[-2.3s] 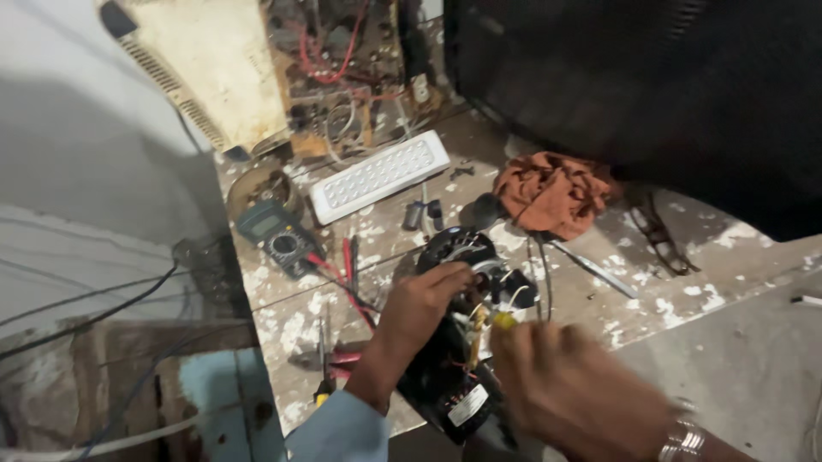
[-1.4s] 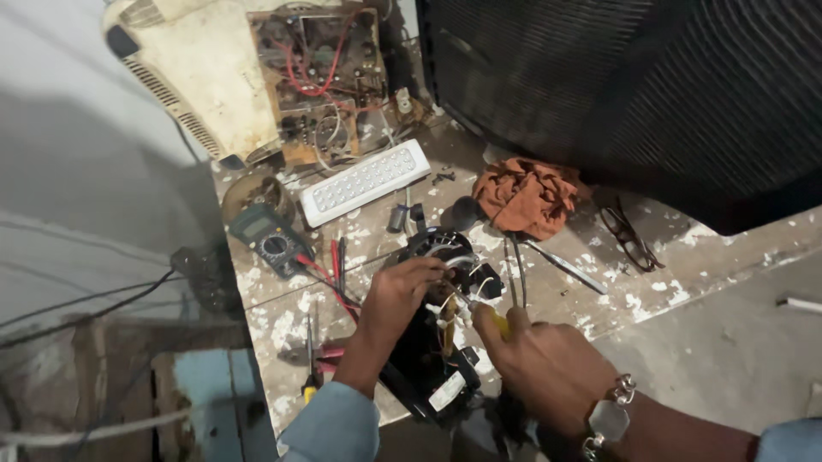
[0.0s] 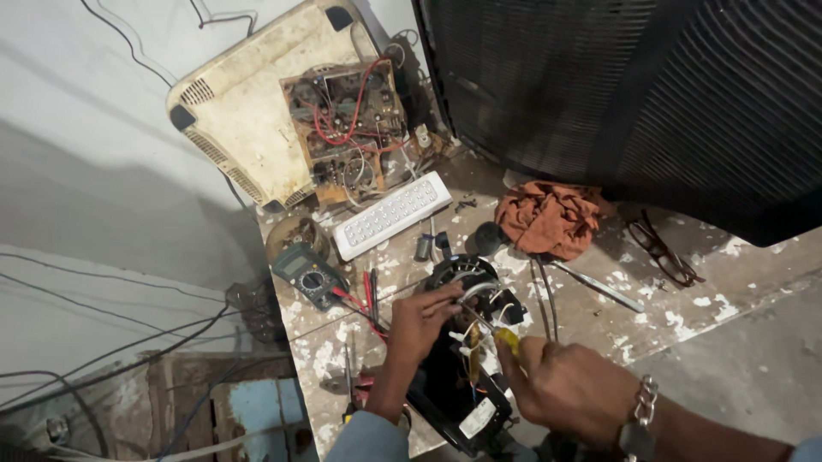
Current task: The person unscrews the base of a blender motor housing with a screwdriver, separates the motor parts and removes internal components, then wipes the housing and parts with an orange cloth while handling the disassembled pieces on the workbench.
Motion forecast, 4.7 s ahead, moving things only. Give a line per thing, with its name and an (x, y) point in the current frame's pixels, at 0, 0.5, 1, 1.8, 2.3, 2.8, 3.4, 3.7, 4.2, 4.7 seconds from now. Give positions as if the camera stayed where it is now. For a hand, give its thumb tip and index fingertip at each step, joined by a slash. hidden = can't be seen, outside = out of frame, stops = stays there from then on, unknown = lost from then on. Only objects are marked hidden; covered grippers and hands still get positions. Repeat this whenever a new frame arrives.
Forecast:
yellow-handled screwdriver: (503, 338) (509, 333) (514, 314) (499, 356) (514, 326) (489, 318) (494, 334) (496, 315) (489, 311) (501, 325)
left hand: (454, 308)/(459, 290) (457, 309)/(461, 289) (449, 301)/(462, 292) (449, 313)/(459, 303) (453, 309)/(462, 296) (450, 299)/(460, 289) (455, 298)/(460, 283) (458, 295)/(460, 281) (459, 292)/(465, 281) (461, 303)/(454, 286)
right hand: (530, 371)/(506, 339) (520, 354)/(511, 325) (530, 340)/(534, 299) (514, 377)/(519, 359) (518, 336)/(528, 327) (515, 354)/(517, 335) (506, 371)/(502, 344) (500, 325)/(493, 308) (514, 338)/(503, 318) (511, 362)/(511, 332)

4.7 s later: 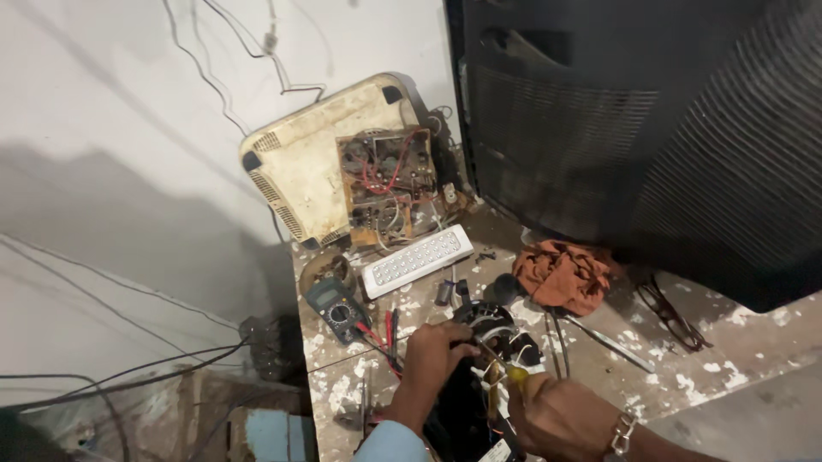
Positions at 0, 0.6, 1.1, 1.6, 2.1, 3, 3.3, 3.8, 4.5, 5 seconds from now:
yellow-handled screwdriver: (515, 375) (549, 337) (552, 328) (539, 343) (539, 327) (533, 357) (518, 349) (528, 350) (532, 354) (525, 345)
blender motor with black mounting plate: (487, 332) (505, 319) (505, 312) (494, 323) (496, 321) (485, 330) stops
left hand: (477, 351)/(471, 334) (484, 333)/(490, 331) (507, 336)/(493, 311) (496, 348)/(491, 316) (503, 341)/(494, 316) (476, 349)/(488, 337) (472, 342)/(483, 328) (480, 352)/(481, 327) (482, 347)/(485, 329) (479, 339)/(488, 328)
right hand: (524, 413)/(525, 383) (565, 369)/(557, 364) (561, 349)/(554, 347) (557, 370)/(540, 361) (562, 355)/(546, 325) (537, 373)/(549, 358) (542, 381)/(526, 348) (554, 389)/(581, 391) (527, 354)/(548, 359) (532, 368)/(537, 344)

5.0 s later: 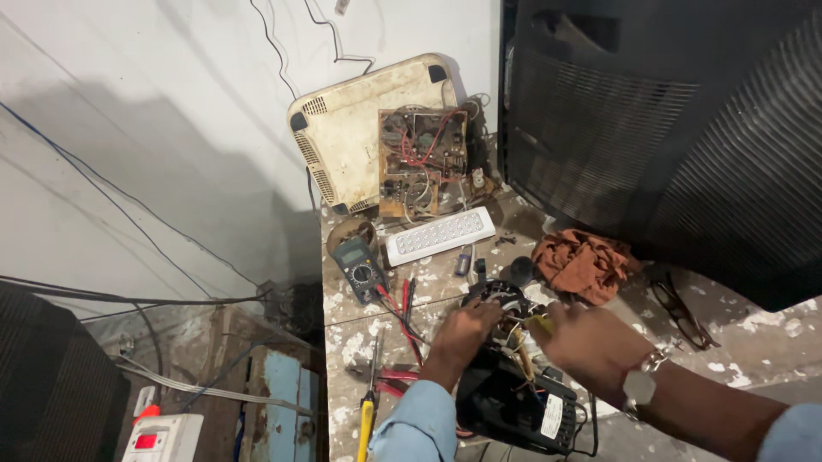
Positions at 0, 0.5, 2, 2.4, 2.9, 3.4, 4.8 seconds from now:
yellow-handled screwdriver: (538, 323) (540, 342) (537, 340) (543, 345) (549, 329) (532, 325) (531, 323)
right hand: (542, 344)/(549, 323) (552, 369)/(556, 357) (549, 374)/(545, 357) (568, 373)/(554, 348) (556, 344)/(559, 324) (544, 350)/(550, 327) (561, 351)/(547, 330)

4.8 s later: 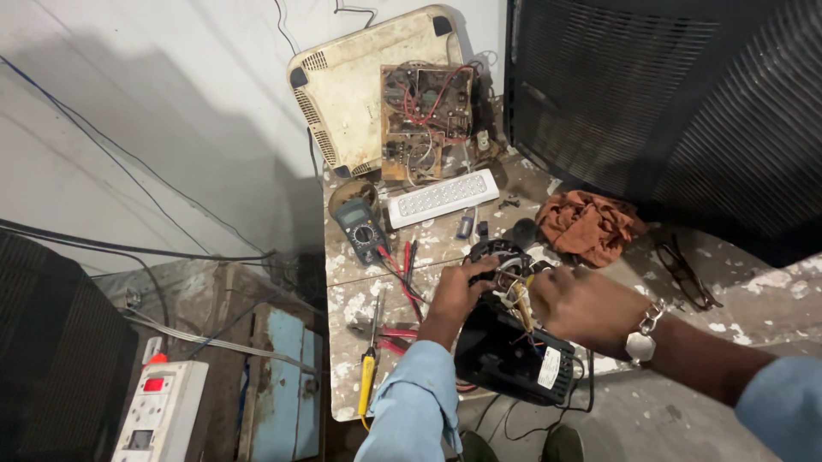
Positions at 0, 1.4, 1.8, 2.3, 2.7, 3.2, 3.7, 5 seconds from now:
yellow-handled screwdriver: (532, 282) (576, 287) (565, 290) (568, 287) (579, 280) (551, 278) (533, 272) (531, 286)
blender motor with black mounting plate: (502, 269) (501, 275) (501, 280) (502, 282) (511, 284) (489, 271) (475, 254) (469, 257)
left hand: (492, 284)/(496, 260) (480, 259)/(464, 247) (477, 262)/(477, 266) (489, 267)/(485, 274) (486, 260)/(477, 274) (466, 241)/(447, 251) (460, 236)/(434, 240) (471, 266)/(450, 255)
right hand: (562, 309)/(548, 289) (545, 317)/(571, 300) (536, 323)/(563, 302) (533, 319)/(554, 313) (551, 310)/(560, 303) (533, 305)/(534, 307) (522, 297)/(517, 291) (524, 302)/(519, 296)

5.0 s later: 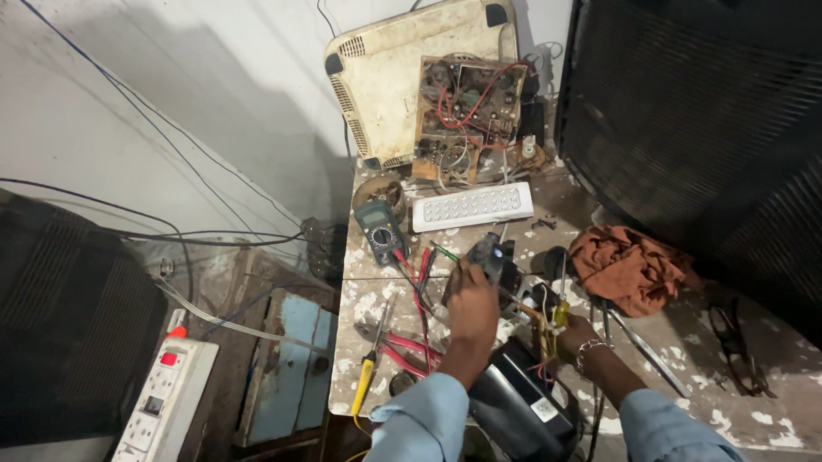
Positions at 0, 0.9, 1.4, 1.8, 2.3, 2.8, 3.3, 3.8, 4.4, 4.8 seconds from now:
yellow-handled screwdriver: (561, 309) (597, 310) (552, 281) (497, 281) (508, 289) (504, 294) (501, 297) (505, 298) (501, 296) (504, 284)
left hand: (495, 283)/(475, 268) (488, 276)/(463, 259) (479, 258)/(465, 259) (450, 259)/(448, 258) (457, 247)/(450, 250) (446, 251)/(452, 247) (441, 250)/(448, 247) (447, 256)/(451, 248) (448, 258)/(448, 251) (445, 256)/(441, 250)
right hand: (550, 326)/(546, 316) (587, 326)/(592, 338) (521, 302)/(552, 283) (500, 295)/(502, 278) (513, 307)/(518, 285) (509, 308)/(515, 283) (499, 313)/(512, 292) (500, 314)/(513, 287) (500, 310)/(509, 282) (500, 306)/(508, 268)

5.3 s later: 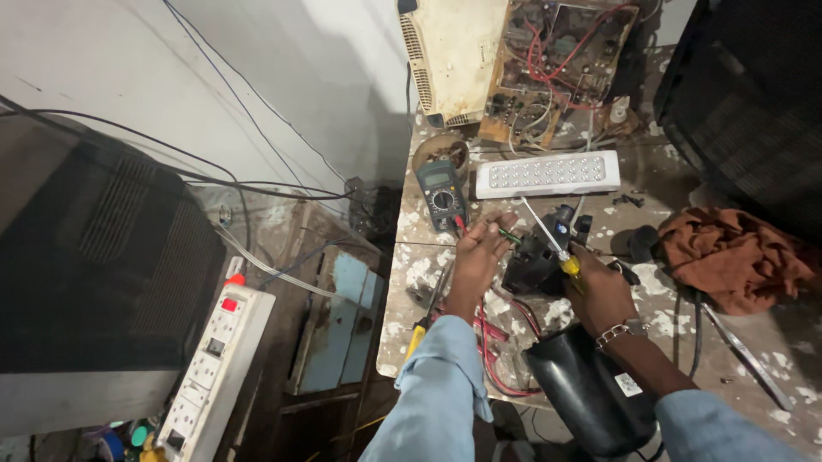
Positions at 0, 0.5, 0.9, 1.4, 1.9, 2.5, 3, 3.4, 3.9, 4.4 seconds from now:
yellow-handled screwdriver: (568, 264) (566, 267) (567, 264) (651, 245) (650, 254) (630, 290) (627, 292) (629, 295) (641, 294) (621, 213)
blender motor with black mounting plate: (542, 254) (540, 256) (538, 256) (544, 257) (539, 254) (529, 259) (530, 262) (545, 254) (574, 247) (584, 249)
left hand: (494, 223)/(500, 211) (494, 224)/(498, 219) (502, 229)/(500, 222) (504, 233)/(509, 233) (505, 228)/(501, 228) (490, 235)/(491, 235) (486, 241)/(492, 245) (506, 230)/(511, 236) (550, 233)/(557, 225) (594, 253)/(577, 223)
right hand: (568, 283)/(572, 243) (567, 281)/(573, 246) (567, 284)/(572, 246) (616, 265)/(625, 253) (612, 265)/(626, 271) (595, 298)/(598, 312) (598, 300)/(602, 312) (607, 307)/(603, 306) (626, 312)/(616, 290) (597, 239)/(612, 212)

